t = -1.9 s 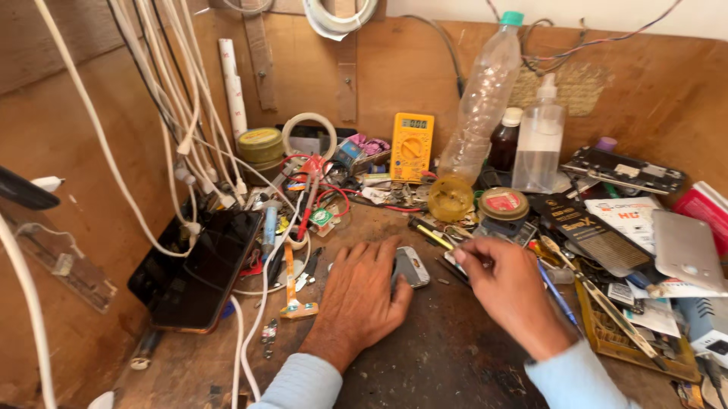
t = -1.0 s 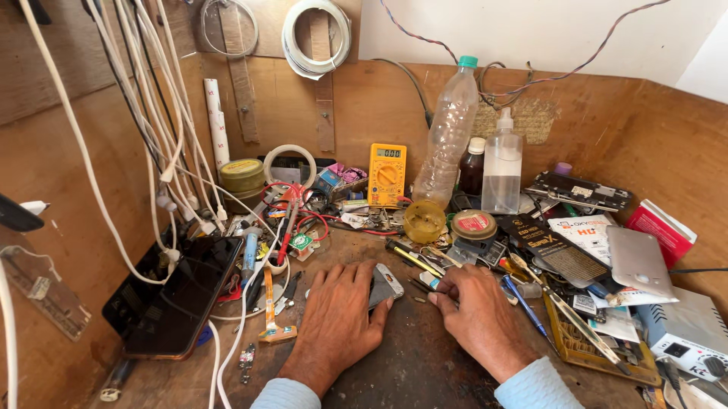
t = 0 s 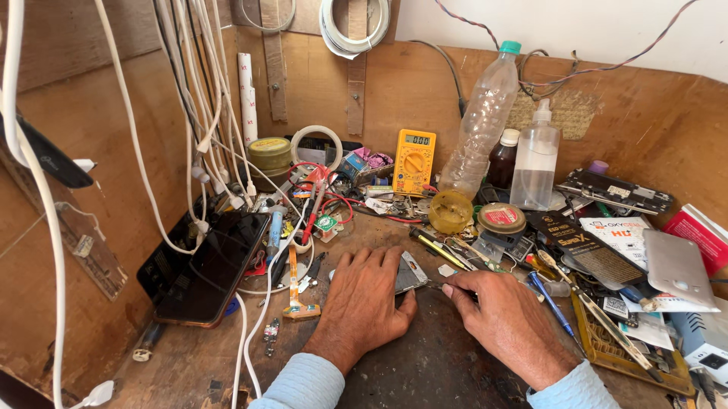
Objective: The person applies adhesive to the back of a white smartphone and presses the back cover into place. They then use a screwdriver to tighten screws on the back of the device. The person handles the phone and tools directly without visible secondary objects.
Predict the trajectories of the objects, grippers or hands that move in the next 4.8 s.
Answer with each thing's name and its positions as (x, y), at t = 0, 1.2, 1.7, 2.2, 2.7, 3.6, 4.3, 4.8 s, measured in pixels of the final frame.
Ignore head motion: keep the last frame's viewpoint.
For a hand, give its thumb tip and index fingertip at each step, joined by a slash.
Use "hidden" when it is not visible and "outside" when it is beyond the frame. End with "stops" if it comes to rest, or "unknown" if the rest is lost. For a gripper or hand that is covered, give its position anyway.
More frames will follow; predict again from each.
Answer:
white smartphone with cracked screen: (405, 274) (417, 276) (427, 269) (432, 269) (436, 263) (439, 262) (446, 265) (448, 265)
thin dark metal tool: (446, 287) (456, 290) (461, 286) hidden hidden hidden hidden hidden
tiny metal phone part: (436, 290) (436, 290) (436, 290) (436, 290) (447, 290) (442, 278) (444, 272) (453, 278)
left hand: (410, 296)/(394, 248) (430, 294)/(406, 256) (433, 280)/(412, 257) (438, 278)/(416, 256) (441, 274)/(420, 242) (446, 270)/(425, 236) (455, 273)/(433, 239) (458, 272)/(436, 240)
right hand: (443, 291)/(450, 284) (459, 291)/(459, 284) (467, 289)/(468, 282) (496, 289)/(499, 280) (474, 290)/(478, 281) (473, 279)/(480, 280) (471, 270)/(471, 277) (484, 276)/(472, 271)

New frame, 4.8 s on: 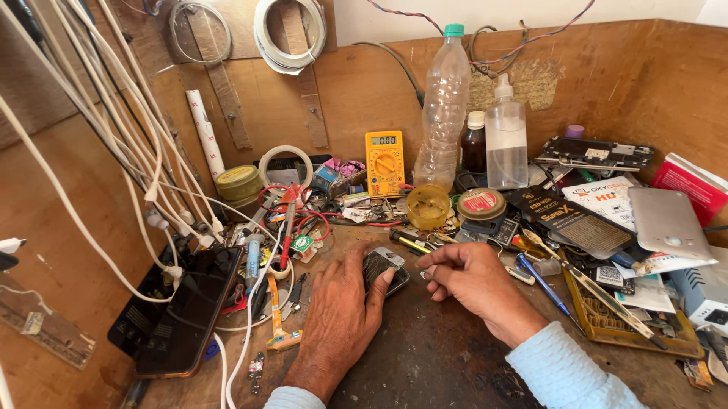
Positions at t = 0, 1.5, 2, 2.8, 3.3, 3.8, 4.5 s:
white smartphone with cracked screen: (379, 267) (386, 267) (389, 267) (397, 271) (398, 271) (397, 271) (392, 273)
tiny metal phone part: (423, 273) (409, 257) (407, 253) (410, 256) (411, 253) (431, 247) hidden
left hand: (388, 273)/(364, 243) (396, 272)/(372, 243) (401, 272)/(372, 239) (408, 276)/(378, 238) (410, 275)/(379, 237) (408, 276)/(377, 238) (402, 277)/(372, 241)
right hand: (430, 271)/(420, 266) (409, 260)/(413, 263) (408, 258)/(411, 261) (419, 262)/(410, 258) (413, 261)/(412, 261) (432, 244)/(431, 243) (440, 291)/(430, 279)

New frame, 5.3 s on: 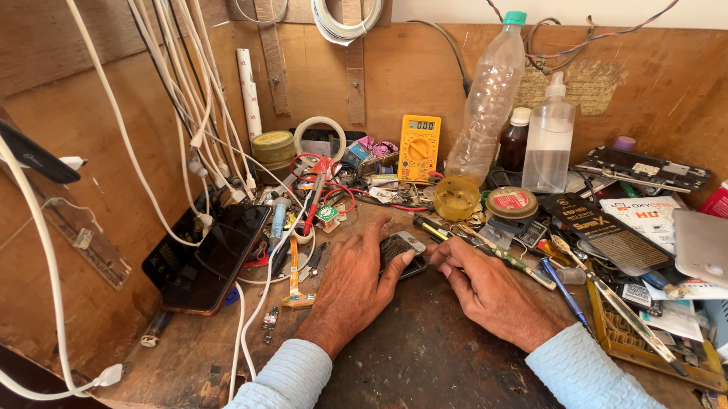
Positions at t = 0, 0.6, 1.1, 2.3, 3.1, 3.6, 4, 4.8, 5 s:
white smartphone with cracked screen: (397, 250) (398, 250) (397, 251) (421, 258) (406, 263) (385, 251) (381, 243) stops
left hand: (407, 255)/(384, 216) (407, 254)/(384, 216) (406, 254)/(384, 216) (401, 286)/(436, 240) (384, 287)/(423, 218) (404, 300)/(404, 235) (394, 283)/(398, 244) (382, 287)/(395, 250) (383, 285)/(394, 249)
right hand: (445, 270)/(437, 259) (444, 275)/(434, 263) (444, 263)/(441, 250) (461, 264)/(457, 253) (431, 251)/(437, 241) (425, 246)/(428, 238) (428, 238)/(429, 233) (424, 265)/(430, 279) (430, 263)/(434, 279)

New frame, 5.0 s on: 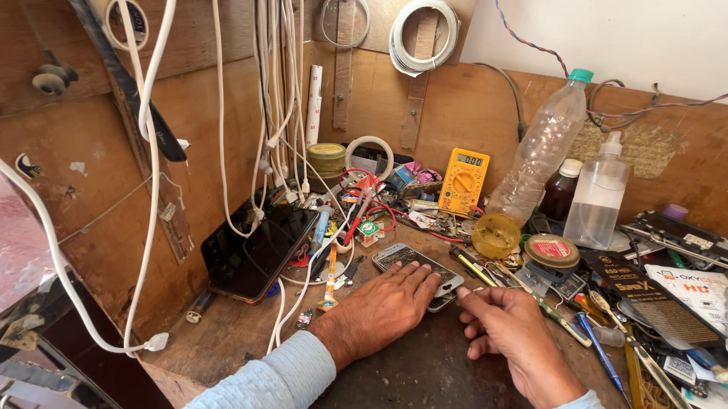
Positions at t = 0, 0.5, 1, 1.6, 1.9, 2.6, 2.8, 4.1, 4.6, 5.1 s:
left hand: (415, 306)/(431, 272) (418, 297)/(429, 273) (424, 308)/(450, 286) (414, 312)/(427, 292) (407, 312)/(429, 290) (407, 313)/(430, 293) (406, 314)/(431, 293) (407, 309)/(431, 285) stops
right hand: (463, 293)/(464, 310) (447, 297)/(458, 305) (444, 299)/(458, 307) (440, 301)/(457, 307) (444, 300)/(456, 306) (438, 302)/(450, 314) (440, 302)/(448, 313) stops

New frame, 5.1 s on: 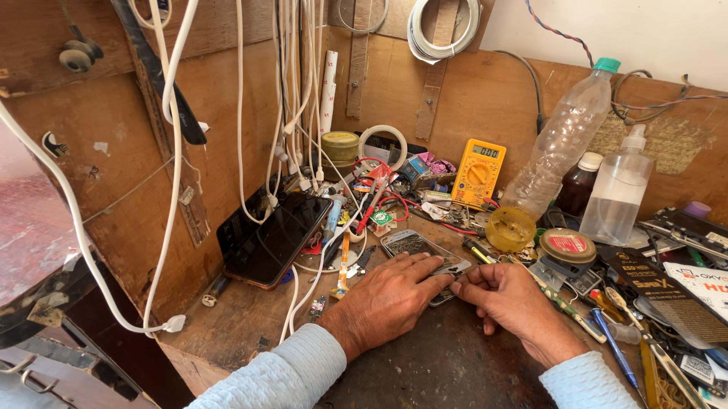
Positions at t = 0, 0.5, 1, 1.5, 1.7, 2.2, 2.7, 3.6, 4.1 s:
tiny metal phone part: hidden hidden (470, 316) (470, 316) (467, 311) (467, 312) (466, 317) (465, 286) (461, 285)
right hand: (452, 287)/(458, 298) (453, 289)/(457, 295) (486, 320)/(489, 311) (478, 306)/(483, 307) (465, 308)/(478, 317) (465, 313)/(483, 318) (463, 318)/(477, 323) (471, 293)/(464, 281) (465, 289)/(479, 261)

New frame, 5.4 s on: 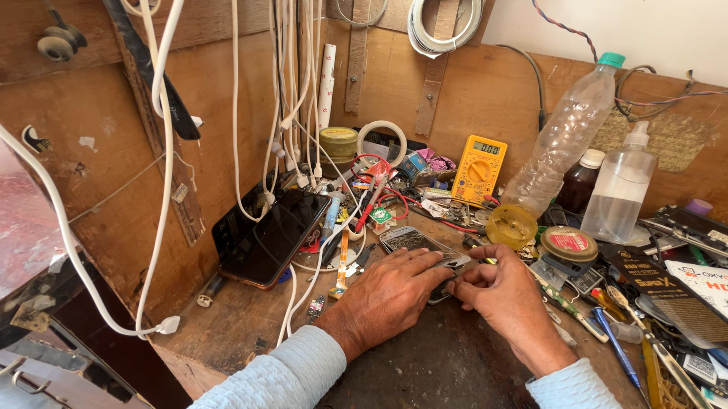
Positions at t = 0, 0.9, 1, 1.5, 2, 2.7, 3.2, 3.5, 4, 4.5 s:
left hand: (428, 290)/(445, 268) (431, 291)/(446, 269) (431, 293)/(446, 270) (430, 292)/(447, 270) (430, 293)/(447, 272) (432, 295)/(447, 277) (433, 296)/(448, 279) (434, 299)/(450, 280) (432, 298)/(451, 278) (431, 303)/(448, 288)
right hand: (452, 286)/(469, 256) (446, 290)/(470, 249) (447, 291)/(472, 249) (479, 290)/(495, 259) (465, 323)/(464, 287) (470, 326)/(467, 295) (469, 328)/(458, 299) (470, 331)/(459, 301) (483, 320)/(482, 291) (491, 312)/(494, 289)

